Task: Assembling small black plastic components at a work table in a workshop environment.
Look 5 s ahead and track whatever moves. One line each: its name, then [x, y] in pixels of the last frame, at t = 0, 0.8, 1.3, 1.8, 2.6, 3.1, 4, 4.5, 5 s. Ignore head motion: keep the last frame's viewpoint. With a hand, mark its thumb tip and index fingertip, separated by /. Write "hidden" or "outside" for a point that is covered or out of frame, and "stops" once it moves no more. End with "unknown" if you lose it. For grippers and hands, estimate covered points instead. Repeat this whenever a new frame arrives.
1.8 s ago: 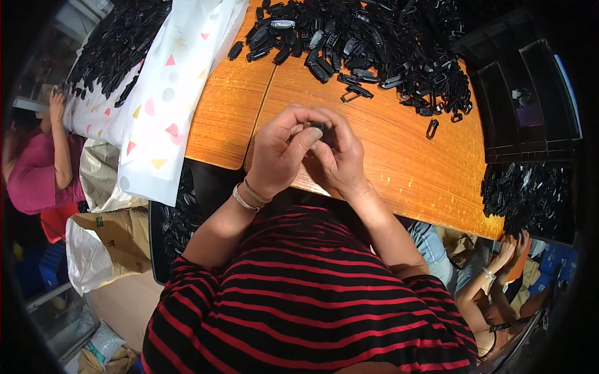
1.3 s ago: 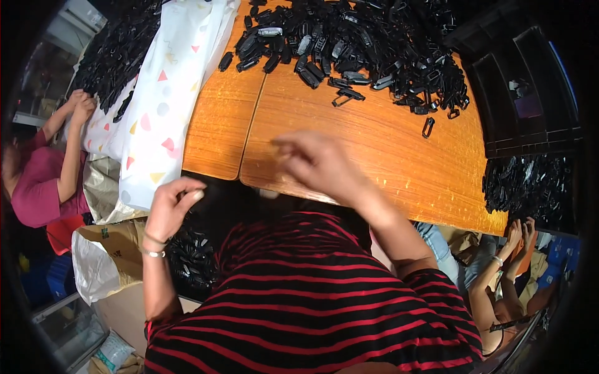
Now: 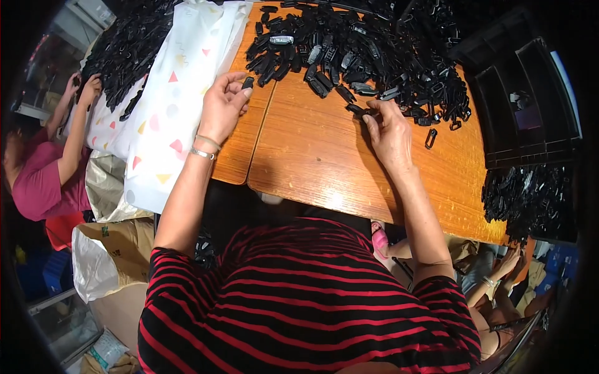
black plastic shell: [247, 84] [310, 115] [307, 115] [298, 130] hidden hidden hidden hidden hidden
black plastic oval frame: [357, 109] [321, 117] [316, 121] [304, 135] hidden hidden hidden hidden hidden
black plastic oval frame: [357, 109] [357, 109] [357, 109] [357, 109] [359, 109] [360, 118] [292, 116] [287, 122] [292, 143]
black plastic shell: [266, 77] [266, 77] [266, 77] [266, 77] [266, 77] [264, 75] [281, 113] [282, 118] [290, 141]
left hand: [250, 89]/[248, 80] [309, 121]/[316, 112] [304, 124]/[308, 109] [301, 130]/[311, 125] [210, 169]/[212, 160] [268, 81]/[260, 69] [284, 121]/[286, 107] [283, 124]/[285, 109] [285, 126]/[294, 137]
right hand: [367, 115]/[371, 103] [324, 122]/[325, 108] [318, 130]/[321, 118] [302, 145]/[315, 124] [349, 110]/[361, 104] [358, 124]/[367, 114] [297, 124]/[300, 112] [294, 129]/[295, 117] [277, 155]/[286, 128]

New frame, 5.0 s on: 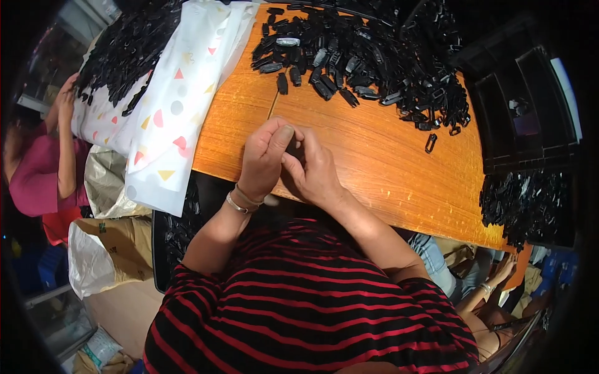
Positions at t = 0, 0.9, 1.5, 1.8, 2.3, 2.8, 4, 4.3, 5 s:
black plastic shell: [283, 84] [282, 88] [295, 101] [294, 104] [314, 109] [304, 119] hidden hidden hidden
black plastic oval frame: hidden [366, 97] [354, 127] [353, 126] [326, 113] [313, 124] hidden hidden hidden
black plastic shell: hidden hidden [319, 89] [319, 89] [319, 89] [319, 89] [319, 89] [319, 89] [331, 103]
black plastic oval frame: hidden hidden hidden hidden hidden hidden hidden [367, 125] [353, 145]
left hand: [289, 127]/[297, 138] [287, 79]/[273, 80] [296, 101]/[289, 97] [296, 106]/[290, 100] [309, 111]/[311, 102] [306, 125]/[307, 112] [228, 211]/[231, 192] [278, 155]/[279, 146] [341, 101]/[334, 90]
right hand: [280, 155]/[289, 129] [369, 102]/[374, 94] [358, 133]/[363, 122] [358, 133]/[364, 124] [326, 121]/[332, 112] [308, 134]/[317, 118] [387, 106]/[385, 84] [372, 117]/[372, 107] [363, 136]/[370, 128]

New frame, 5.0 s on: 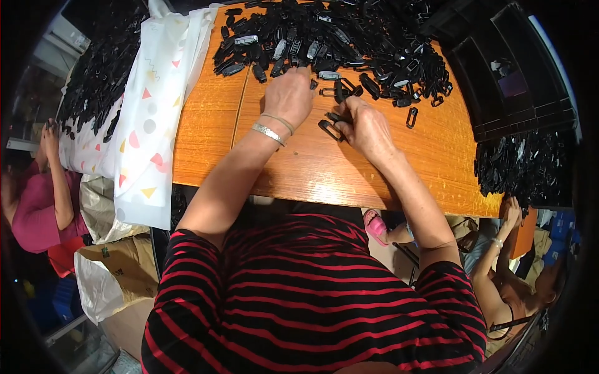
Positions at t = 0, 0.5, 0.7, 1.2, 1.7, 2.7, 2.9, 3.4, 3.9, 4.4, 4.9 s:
black plastic shell: [302, 93] [312, 101] [310, 107] [303, 102] [295, 97] [277, 132] [242, 162] hidden hidden hidden hidden
black plastic oval frame: [336, 117] [327, 93] [321, 90] [303, 97] [312, 97] [278, 134] [244, 164] hidden hidden hidden hidden
black plastic oval frame: [330, 130] [330, 130] [330, 130] [330, 130] [330, 130] [330, 130] [330, 130] [326, 141] [317, 135] [307, 102] [298, 109]
black plastic shell: hidden hidden [280, 78] [280, 78] [280, 78] [280, 78] [280, 78] [280, 78] [282, 85] [285, 102] [287, 105]
left hand: [313, 89]/[304, 79] [313, 107]/[305, 96] [317, 109]/[312, 95] [295, 107]/[304, 106] [290, 100]/[295, 91] [269, 111]/[284, 126] [241, 138]/[251, 159] [248, 116]/[250, 103] [277, 87]/[277, 79] [284, 104]/[283, 92] [285, 114]/[286, 99]
right hand: [340, 121]/[346, 112] [323, 99]/[334, 102] [318, 98]/[328, 98] [305, 110]/[315, 104] [314, 105]/[318, 90] [267, 145]/[280, 117] [261, 166]/[267, 142] [339, 138]/[322, 130] [329, 141]/[327, 129] [308, 111]/[311, 100] [296, 117]/[299, 106]

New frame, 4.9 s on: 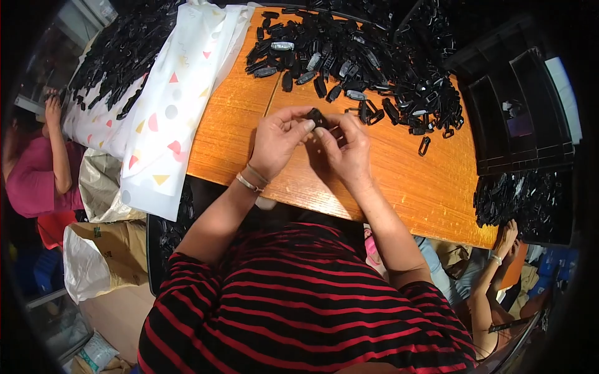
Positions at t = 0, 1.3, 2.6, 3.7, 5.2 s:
black plastic shell: [320, 87] [320, 87] [317, 110] [328, 118] [315, 139]
black plastic oval frame: hidden hidden [343, 125] [354, 111] [316, 141]
black plastic oval frame: hidden hidden [336, 125] [341, 113] [341, 113]
left hand: [311, 126]/[312, 111] [286, 116]/[293, 108] [319, 115]/[309, 106] [327, 127]/[328, 115] [311, 121]/[323, 133]
right hand: [320, 130]/[324, 120] [359, 115]/[354, 104] [341, 117]/[354, 117] [351, 115]/[357, 102] [302, 150]/[318, 124]

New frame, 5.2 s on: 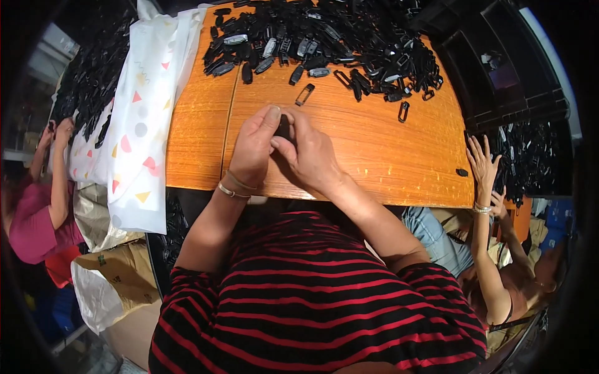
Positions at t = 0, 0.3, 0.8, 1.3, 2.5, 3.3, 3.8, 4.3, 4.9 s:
black plastic oval frame: [305, 94] [305, 94] [305, 94] [313, 111] [295, 95] [288, 122] hidden hidden hidden
black plastic shell: [297, 74] [297, 74] [297, 74] [296, 71] [286, 93] [288, 120] hidden hidden hidden
glossy black plastic shell: [319, 72] [319, 72] [319, 72] [319, 72] [319, 72] [319, 72] [316, 73] [290, 99] [292, 99]
black plastic oval frame: [343, 79] [343, 79] [343, 79] [343, 79] [343, 79] [343, 79] hidden hidden [331, 90]
black plastic shell: hidden hidden hidden hidden [247, 74] [247, 74] [247, 74] [247, 74] [273, 91]
left hand: [275, 108]/[290, 118] [270, 110]/[287, 127] [187, 210]/[183, 210] [293, 74]/[290, 65] [284, 98]/[286, 88] [282, 104]/[292, 115] [189, 201]/[187, 200] [222, 74]/[214, 53] [255, 96]/[252, 72]
right hand: [273, 140]/[284, 110] [271, 143]/[283, 114] [335, 98]/[334, 89] [320, 115]/[321, 106] [300, 100]/[303, 89] [274, 130]/[286, 107] [324, 82]/[323, 68] [314, 95]/[316, 84] [339, 102]/[343, 94]

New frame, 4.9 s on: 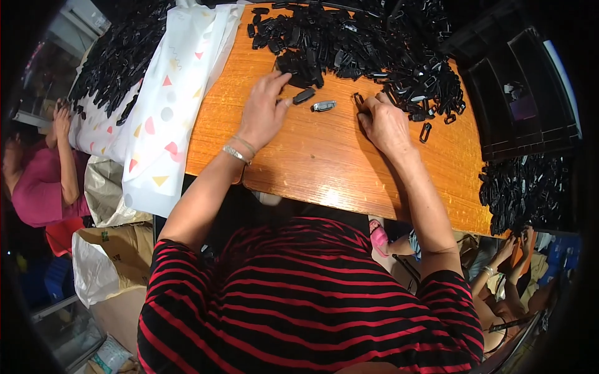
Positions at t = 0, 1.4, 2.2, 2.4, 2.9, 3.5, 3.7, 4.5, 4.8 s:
black plastic oval frame: [359, 102] [317, 117] [318, 113] [312, 117] [305, 126] [313, 144] [317, 153] [313, 173] [316, 180]
black plastic shell: hidden [305, 119] [309, 112] [308, 112] [301, 126] [313, 142] [319, 149] [316, 166] [319, 175]
left hand: [285, 98]/[286, 74] [300, 126]/[301, 115] [306, 118]/[311, 102] [303, 119]/[307, 103] [307, 129]/[314, 118] [305, 140]/[310, 146] [325, 156]/[325, 142] [322, 176]/[319, 160] [325, 181]/[321, 169]
right hand: [365, 115]/[370, 107] [320, 123]/[324, 109] [322, 120]/[324, 107] [317, 125]/[321, 113] [310, 136]/[320, 116] [290, 158]/[298, 128] [307, 162]/[307, 123] [296, 179]/[296, 133] [293, 180]/[297, 139]

